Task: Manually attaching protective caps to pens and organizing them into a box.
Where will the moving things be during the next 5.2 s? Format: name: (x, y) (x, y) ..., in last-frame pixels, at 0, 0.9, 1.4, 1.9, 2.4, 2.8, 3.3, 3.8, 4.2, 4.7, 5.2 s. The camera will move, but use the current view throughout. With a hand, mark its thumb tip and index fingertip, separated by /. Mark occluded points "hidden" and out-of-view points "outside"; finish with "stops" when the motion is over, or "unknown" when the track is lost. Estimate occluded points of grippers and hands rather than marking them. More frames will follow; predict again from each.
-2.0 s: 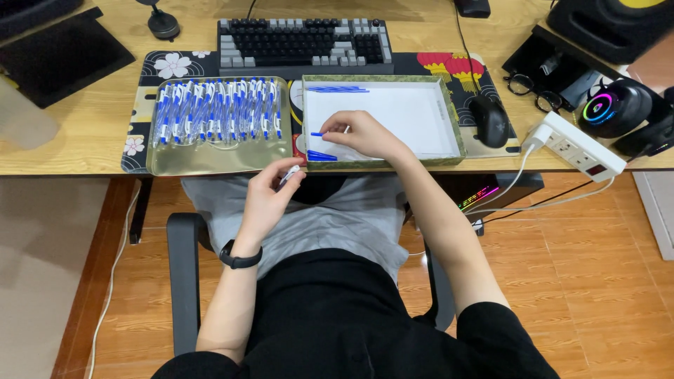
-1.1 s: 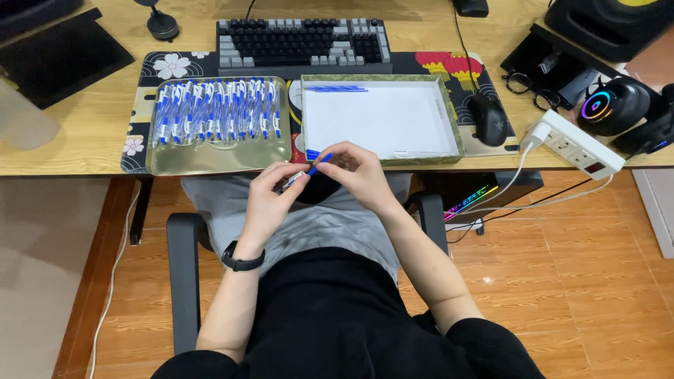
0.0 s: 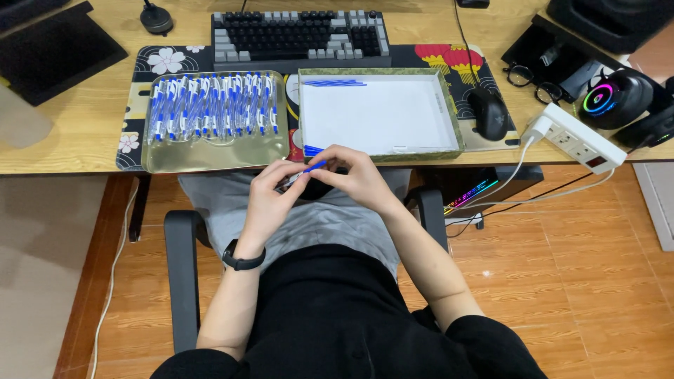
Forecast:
clear pen barrel with white clip: (292, 180) (305, 184) (321, 183) (319, 190) (324, 182) (318, 181) (322, 177) (313, 171) (248, 118) (257, 98) hidden
blue pen cap: (316, 166) (320, 179) (336, 180) (335, 187) (340, 181) (336, 179) (340, 175) (334, 166) (264, 102) hidden hidden
left hand: (310, 175)/(311, 167) (320, 187)/(318, 162) (314, 188)/(322, 176) (313, 190)/(320, 181) (315, 189)/(323, 166) (313, 185)/(316, 169) (315, 180)/(315, 175) (310, 176)/(309, 170) (246, 131)/(245, 113) (263, 104)/(257, 91) (268, 123)/(273, 120)
right hand: (311, 174)/(309, 160) (322, 173)/(317, 175) (343, 174)/(323, 175) (339, 184)/(326, 183) (345, 171)/(324, 176) (342, 171)/(326, 173) (346, 165)/(325, 169) (356, 155)/(331, 153) (380, 149)/(363, 148) (400, 126)/(385, 130) (415, 153)/(414, 146)

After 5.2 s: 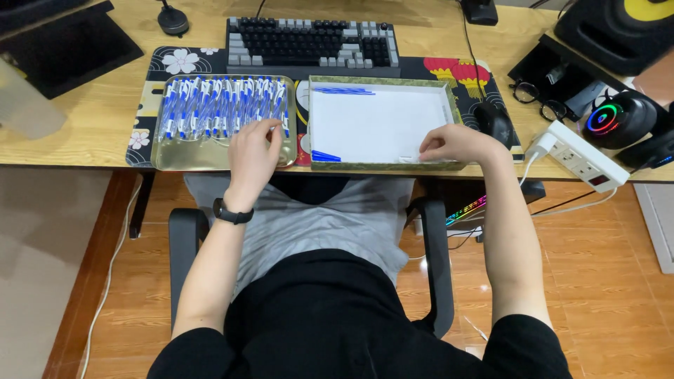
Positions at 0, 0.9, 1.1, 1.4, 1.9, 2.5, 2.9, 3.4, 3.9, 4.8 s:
clear pen barrel with white clip: (421, 159) (351, 156) (346, 157) (298, 167) (293, 169) (302, 178) (308, 183) (314, 178) (318, 181) (310, 170)
tiny metal pen spring: hidden hidden hidden hidden hidden hidden hidden (368, 126) (328, 169) hidden
left hand: (278, 129)/(282, 126) (347, 166)/(351, 147) (335, 173)/(338, 157) (296, 168)/(295, 158) (288, 165)/(294, 163) (303, 172)/(305, 165) (313, 184)/(312, 174) (314, 184)/(319, 173) (318, 185)/(322, 175) (311, 179)/(313, 161)
right hand: (420, 165)/(419, 158) (362, 151)/(355, 149) (375, 126)/(368, 128) (440, 107)/(443, 100) (442, 103)/(439, 106) (420, 105)/(416, 102) (411, 107)/(411, 107) (371, 131)/(365, 121) (331, 173)/(328, 164) (348, 116)/(344, 102)

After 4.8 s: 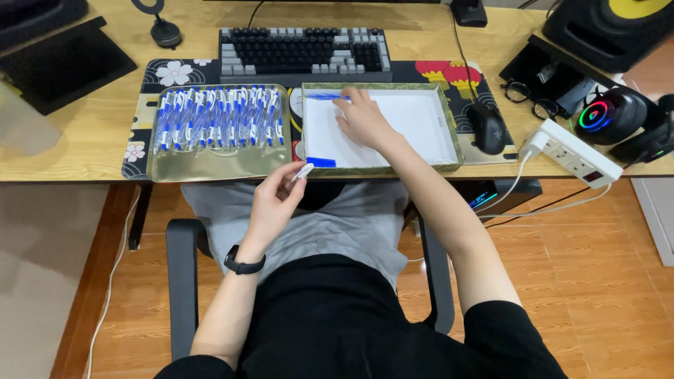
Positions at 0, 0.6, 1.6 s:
blue ink refill: hidden (332, 99) (332, 165)
right hand: (339, 118)/(335, 105) (342, 99)/(343, 100) (335, 168)/(331, 163)

